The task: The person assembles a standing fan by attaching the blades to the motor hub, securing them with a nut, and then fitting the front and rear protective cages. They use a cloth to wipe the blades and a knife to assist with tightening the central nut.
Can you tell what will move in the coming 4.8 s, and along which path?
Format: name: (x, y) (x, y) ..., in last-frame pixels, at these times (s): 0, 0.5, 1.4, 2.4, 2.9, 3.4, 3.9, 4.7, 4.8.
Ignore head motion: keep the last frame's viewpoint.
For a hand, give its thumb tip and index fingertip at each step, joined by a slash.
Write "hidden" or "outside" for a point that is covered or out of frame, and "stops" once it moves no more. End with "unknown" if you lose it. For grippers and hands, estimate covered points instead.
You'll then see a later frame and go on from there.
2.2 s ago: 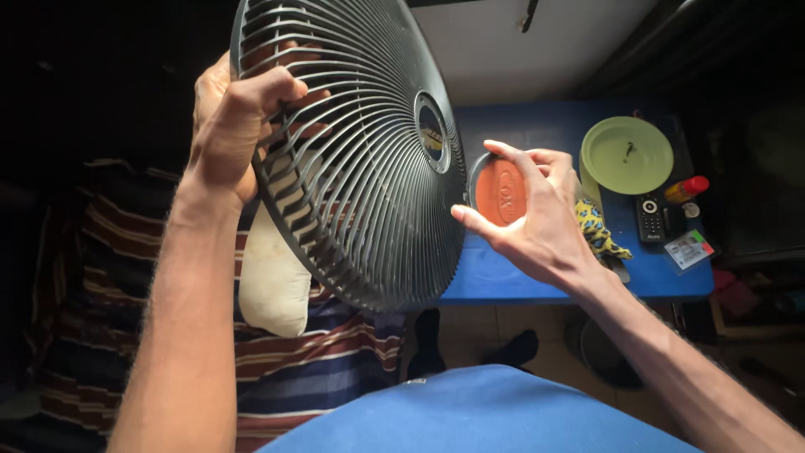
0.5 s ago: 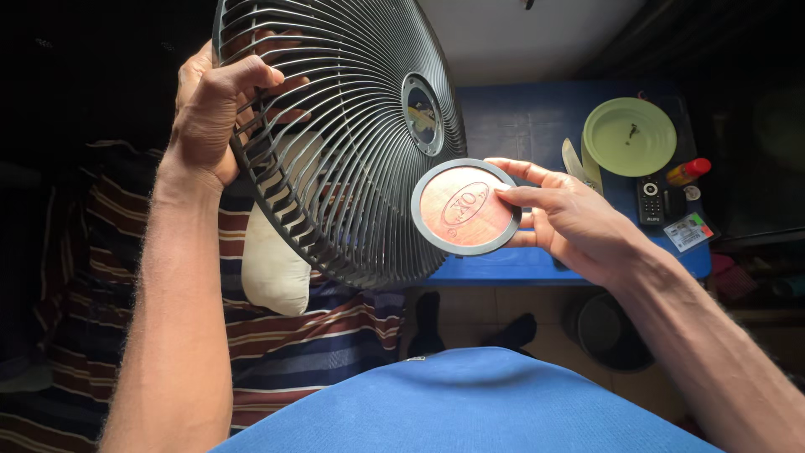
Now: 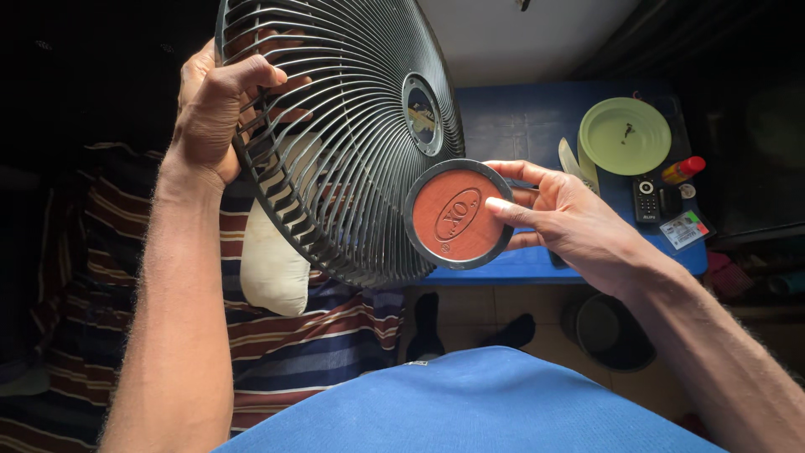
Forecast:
black fan cage: (346, 130) (348, 127) (343, 132) (299, 75) (333, 195) (333, 188) (328, 191) stops
round orange logo cap: (458, 214) (512, 209) (500, 200) (423, 56) (426, 146) (439, 192) (437, 199) (414, 186) (413, 186)
left hand: (269, 76)/(276, 48) (263, 76)/(271, 44) (229, 118)/(235, 78) outside (234, 115)/(240, 99) (221, 123)/(239, 102) (215, 124)/(229, 112) stops
right hand: (496, 205)/(481, 175) (519, 177)/(485, 178) (516, 153)/(470, 186) outside/(397, 37) (449, 96)/(407, 137) (407, 193)/(453, 164) (404, 215)/(465, 164) (384, 218)/(431, 140) (381, 217)/(433, 143)

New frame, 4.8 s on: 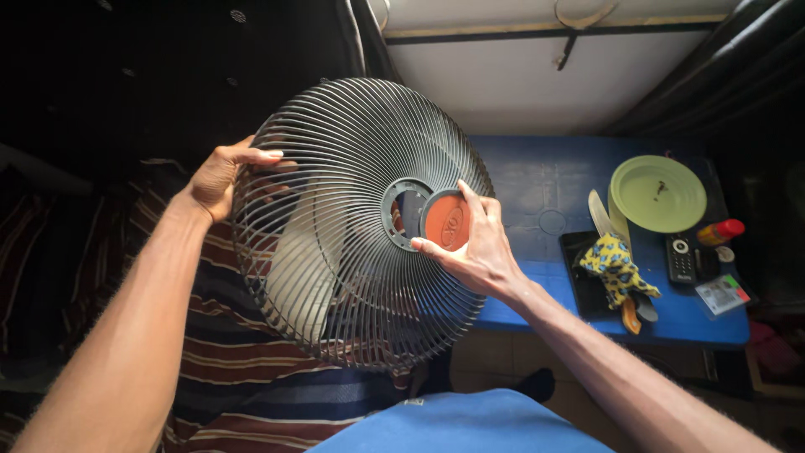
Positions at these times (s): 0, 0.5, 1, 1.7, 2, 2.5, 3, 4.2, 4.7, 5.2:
black fan cage: (365, 223) (369, 227) (368, 222) (370, 231) (367, 231) (361, 234) (370, 235) (524, 203) (475, 179) (404, 162)
round orange logo cap: (447, 221) (413, 211) (415, 209) (419, 214) (413, 213) (406, 213) (398, 208) (462, 167) hidden hidden
left hand: (268, 153)/(284, 142) (269, 157)/(286, 140) (274, 151)/(290, 139) (276, 154)/(286, 143) (274, 153)/(283, 145) (260, 165)/(273, 158) (279, 163)/(277, 176) (420, 148)/(398, 164) (393, 110)/(407, 151) (339, 85)/(391, 114)
right hand: (414, 248)/(468, 183) (381, 236)/(431, 174) (385, 238)/(427, 178) (411, 259)/(431, 185) (409, 255)/(427, 182) (407, 259)/(423, 182) (489, 244)/(520, 250) (624, 157)/(614, 157) (548, 100)/(521, 118) (398, 9)/(378, 29)

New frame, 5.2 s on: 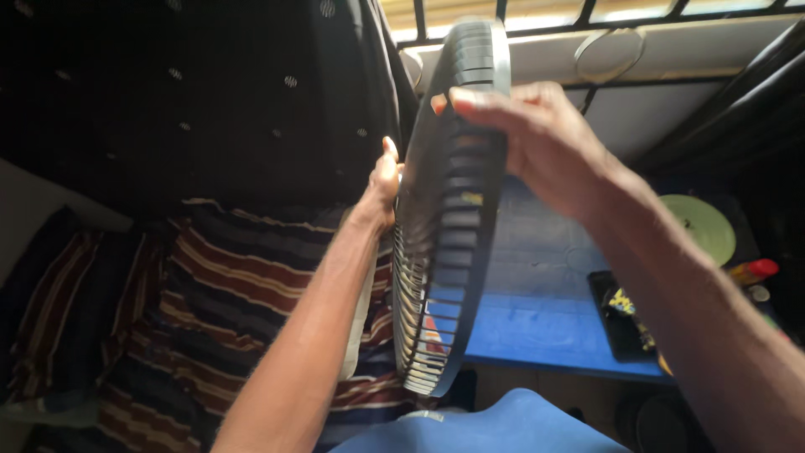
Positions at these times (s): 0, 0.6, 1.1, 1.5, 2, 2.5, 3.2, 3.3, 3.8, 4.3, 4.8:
black fan cage: (449, 211) (479, 221) (504, 275) (497, 279) (505, 263) (584, 211) (552, 237) (552, 238) (555, 240) (541, 239) (580, 249)
round orange logo cap: hidden hidden hidden (496, 272) (499, 253) hidden hidden hidden hidden hidden hidden
left hand: (383, 138)/(429, 163) (445, 145)/(491, 164) (408, 212)/(444, 221) (398, 245)/(424, 254) (418, 207)/(436, 222) (510, 189)/(501, 180) (459, 162)/(465, 200) (456, 166)/(463, 198) (454, 174)/(457, 189) (444, 175)/(446, 210) (459, 174)/(453, 221)
right hand: (468, 104)/(444, 113) (493, 111)/(474, 136) (456, 252)/(463, 222) (443, 301)/(453, 260) (462, 279)/(491, 259) (575, 200)/(538, 197) (593, 269)/(555, 264) (596, 278)/(559, 273) (603, 260)/(567, 255) (563, 230)/(533, 229) (561, 225)/(535, 227)

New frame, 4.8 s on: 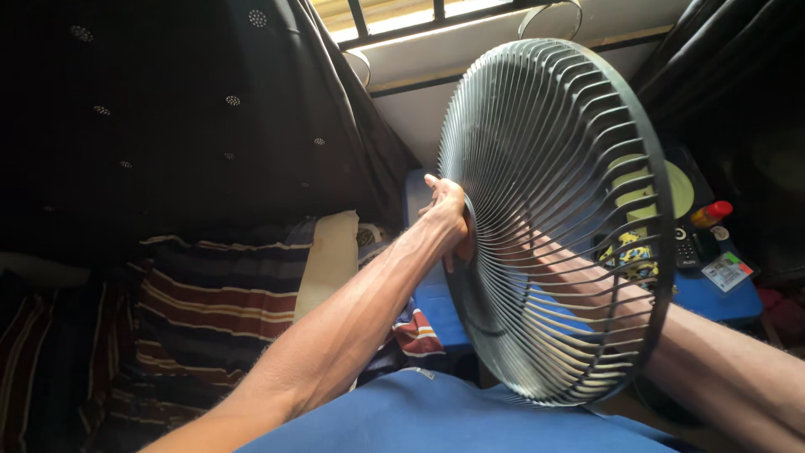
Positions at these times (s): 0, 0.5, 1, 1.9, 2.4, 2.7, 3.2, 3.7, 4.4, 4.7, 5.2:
black fan cage: (553, 223) (577, 233) (437, 224) (465, 265) (481, 266) (482, 266) (488, 263) stops
round orange logo cap: hidden hidden hidden (466, 256) (484, 260) stops
small dark screw: hidden hidden hidden hidden hidden hidden hidden hidden hidden (658, 173) (568, 233)
left hand: (424, 170)/(427, 218) (443, 168)/(441, 217) (361, 204)/(433, 201) (323, 249)/(381, 244) (370, 265)/(390, 268) (372, 266)/(389, 271) (401, 260)/(369, 258) (527, 233)/(504, 220) (558, 248)/(537, 237) (554, 302)/(525, 278) (533, 313)/(511, 288)
right hand: (534, 206)/(508, 211) (514, 192)/(495, 200) (398, 196)/(410, 191) (599, 251)/(603, 238) (602, 228)/(605, 213) (610, 204)/(613, 207) (658, 189)/(654, 177) (645, 190)/(646, 183) (662, 183)/(651, 189) (671, 171)/(662, 166) (574, 233)/(569, 228)

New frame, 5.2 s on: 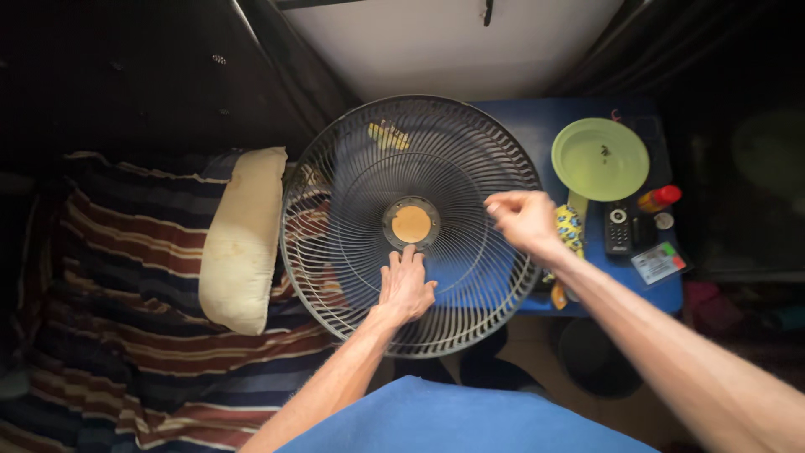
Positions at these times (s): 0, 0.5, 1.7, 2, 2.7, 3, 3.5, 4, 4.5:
yellow patterned cloth: (567, 233) (567, 233) (555, 213) (547, 200) stops
wooden-handled knife: (569, 245) (569, 245) (569, 245) (569, 245) (569, 245) (569, 245) (568, 245) (578, 281) (512, 274)
grey-handled knife: (575, 285) (575, 285) (575, 285) (575, 285) (582, 254) (596, 263) stops
small dark screw: (487, 205) (423, 256) (454, 258) (459, 259) (509, 287) (507, 297) (498, 295) (499, 298) (428, 248)
left hand: (434, 285)/(420, 255) (412, 260)/(419, 254) (454, 256)/(454, 254) (457, 259)/(458, 257) (503, 282)/(508, 284) (502, 295)/(508, 294) (483, 294)/(500, 293) (493, 293)/(503, 291) (428, 247)/(428, 245)
right hand: (492, 206)/(490, 200) (427, 261)/(435, 252) (556, 228)/(561, 218) (562, 215)/(571, 188) (575, 293)/(600, 283) (591, 317)/(619, 304) (551, 287)/(579, 279) (558, 334)/(589, 340) (494, 341)/(523, 346)

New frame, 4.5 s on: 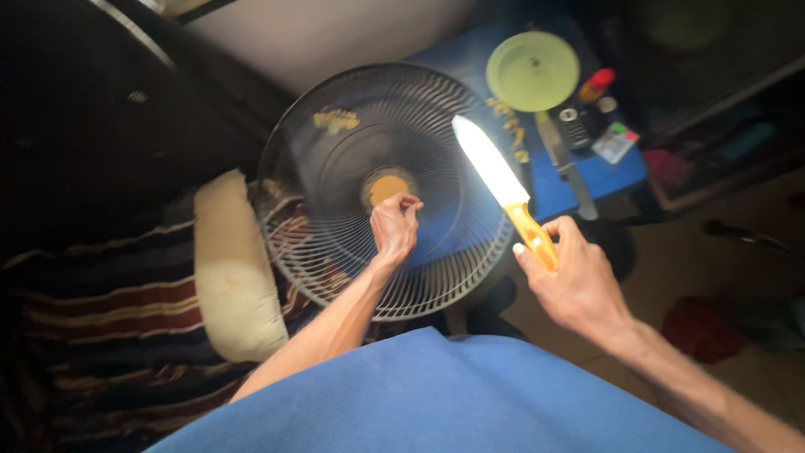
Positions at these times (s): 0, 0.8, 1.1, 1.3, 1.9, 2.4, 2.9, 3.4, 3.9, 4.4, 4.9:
wooden-handled knife: (506, 191) (470, 195) (476, 160) (555, 123) (620, 148) (577, 109) (583, 103) (602, 100) (600, 91) (516, 143) (504, 160)
small dark screw: (419, 205) (418, 189) (420, 169) (425, 160) (509, 109) hidden hidden hidden hidden hidden hidden
left hand: (418, 204)/(417, 202) (416, 189)/(412, 191) (419, 170)/(422, 174) (420, 163)/(430, 163) (513, 102)/(515, 105) (524, 78)/(526, 70) (532, 71)/(527, 61) (543, 62)/(534, 64) (479, 124)/(480, 122) (407, 193)/(407, 194) (405, 191)/(405, 191)
right hand: (517, 248)/(542, 244) (479, 227)/(505, 226) (508, 167)/(509, 154) (574, 83)/(577, 83) (580, 82)/(579, 76) (550, 57)/(551, 63) (550, 59)/(557, 67) (584, 47)/(573, 50) (562, 28)/(554, 36) (476, 88)/(470, 91) (468, 107)/(464, 110)

